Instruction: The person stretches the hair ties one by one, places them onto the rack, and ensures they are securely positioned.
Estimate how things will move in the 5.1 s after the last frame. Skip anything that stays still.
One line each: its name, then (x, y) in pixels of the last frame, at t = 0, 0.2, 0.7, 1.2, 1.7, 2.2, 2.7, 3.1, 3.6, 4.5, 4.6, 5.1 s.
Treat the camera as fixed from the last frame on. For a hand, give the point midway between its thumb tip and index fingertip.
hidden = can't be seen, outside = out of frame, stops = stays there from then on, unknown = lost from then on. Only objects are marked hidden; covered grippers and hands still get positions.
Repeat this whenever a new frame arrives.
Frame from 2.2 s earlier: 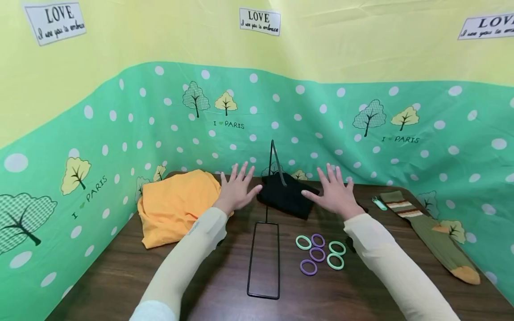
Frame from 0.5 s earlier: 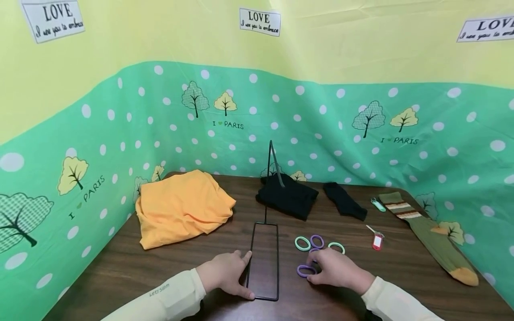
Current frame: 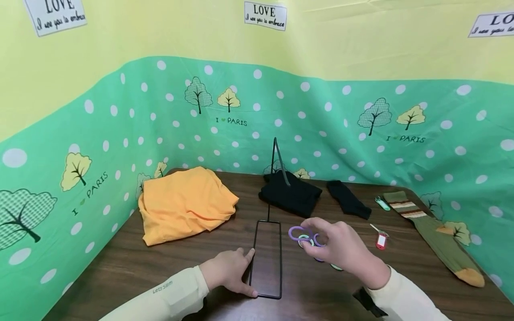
purple hair tie: (299, 234) (299, 225) (289, 182) (278, 157) stops
mint green hair tie: (305, 241) (305, 241) (305, 241) (305, 241) (305, 241) (305, 241) (306, 241) (301, 238) (301, 227) (282, 161) stops
right hand: (309, 237) (312, 229) (301, 184) (304, 174) (318, 219) (314, 241) (316, 246) (311, 242) (311, 229) (296, 163) (297, 164) (319, 196)

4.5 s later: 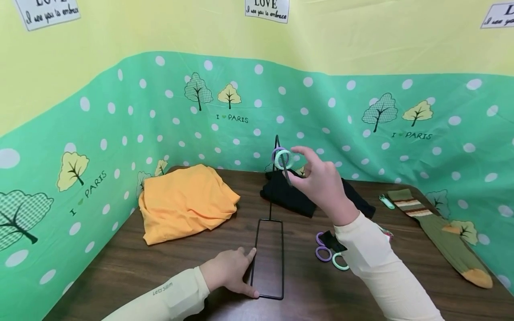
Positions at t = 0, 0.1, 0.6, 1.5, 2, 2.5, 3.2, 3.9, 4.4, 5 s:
purple hair tie: (322, 239) (322, 239) (322, 239) (322, 239) (322, 238) (323, 237) (321, 234) (315, 214) (289, 182) (282, 164)
purple hair tie: (324, 253) (324, 253) (324, 253) (324, 253) (324, 253) (314, 243) (307, 244) stops
right hand: (298, 162) (300, 163) (322, 196) (333, 234) (331, 243) (331, 243) (329, 238) (320, 216) (297, 182) (303, 179)

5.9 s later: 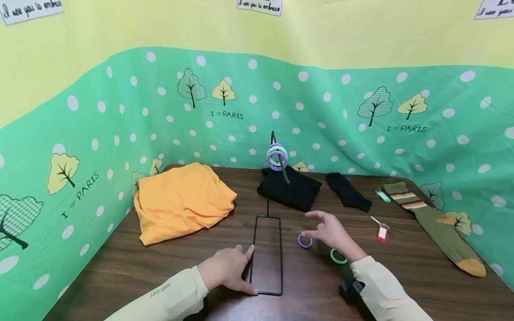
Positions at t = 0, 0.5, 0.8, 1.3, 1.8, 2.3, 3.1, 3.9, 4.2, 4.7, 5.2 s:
purple hair tie: (304, 240) (304, 240) (304, 239) (300, 235) (297, 232) (294, 197) (280, 167) stops
right hand: (313, 225) (312, 243) (313, 244) (309, 239) (306, 236) (303, 199) (307, 184) (343, 224) (353, 238) (352, 248) (349, 241)

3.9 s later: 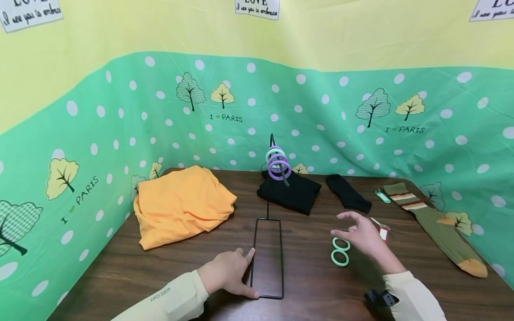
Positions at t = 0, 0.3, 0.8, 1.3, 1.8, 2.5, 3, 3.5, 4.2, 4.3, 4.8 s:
mint green hair tie: (341, 244) (341, 244) (341, 244) (340, 237) (314, 232) (284, 184) (280, 172) stops
right hand: (343, 226) (354, 239) (353, 249) (350, 242) (325, 237) (297, 186) (300, 184) (326, 212) (346, 256) (348, 260) (343, 258)

